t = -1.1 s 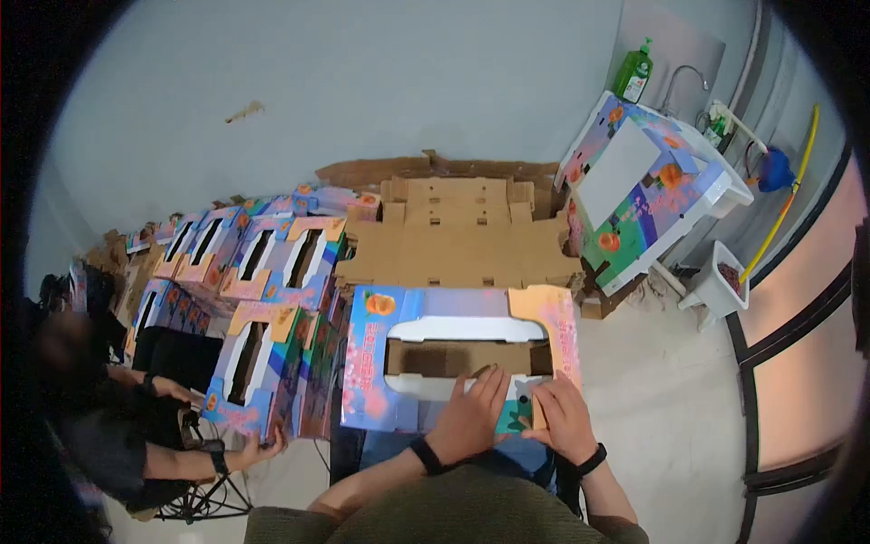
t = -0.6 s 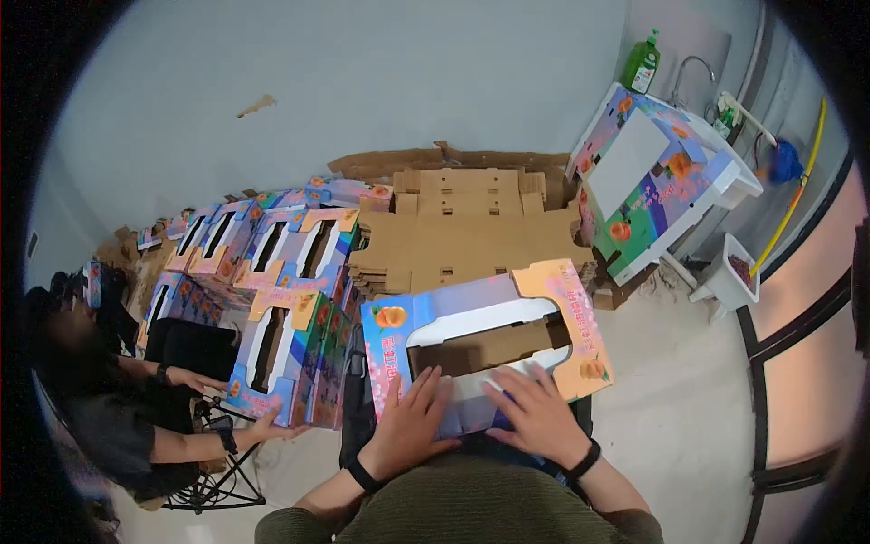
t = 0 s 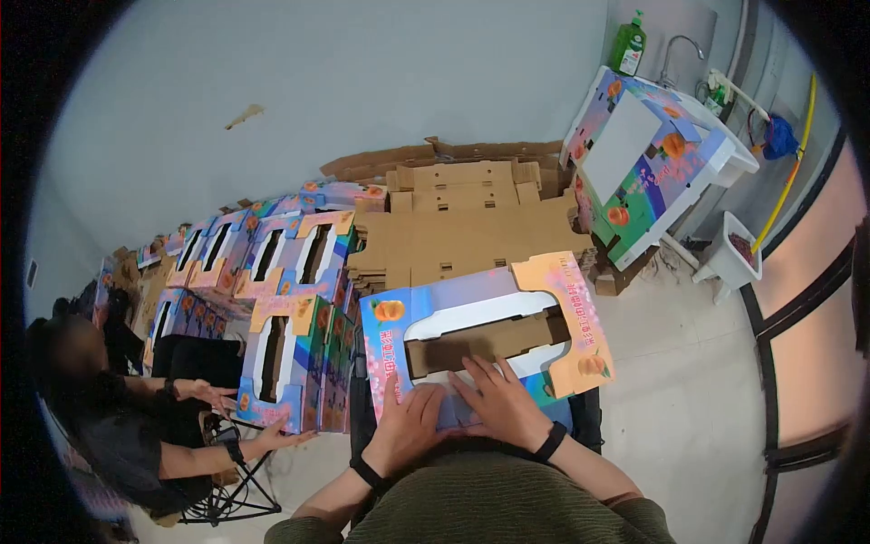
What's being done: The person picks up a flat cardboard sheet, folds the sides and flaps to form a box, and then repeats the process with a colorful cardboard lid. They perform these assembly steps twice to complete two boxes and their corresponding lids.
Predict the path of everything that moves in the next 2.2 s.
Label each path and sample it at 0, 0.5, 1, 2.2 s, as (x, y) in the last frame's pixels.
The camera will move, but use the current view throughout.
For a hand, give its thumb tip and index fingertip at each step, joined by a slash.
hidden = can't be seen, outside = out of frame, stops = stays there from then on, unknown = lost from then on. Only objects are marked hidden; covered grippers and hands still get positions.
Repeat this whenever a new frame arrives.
left hand: (453, 433)/(438, 391) (442, 433)/(432, 390) (439, 436)/(431, 393) (443, 427)/(441, 423)

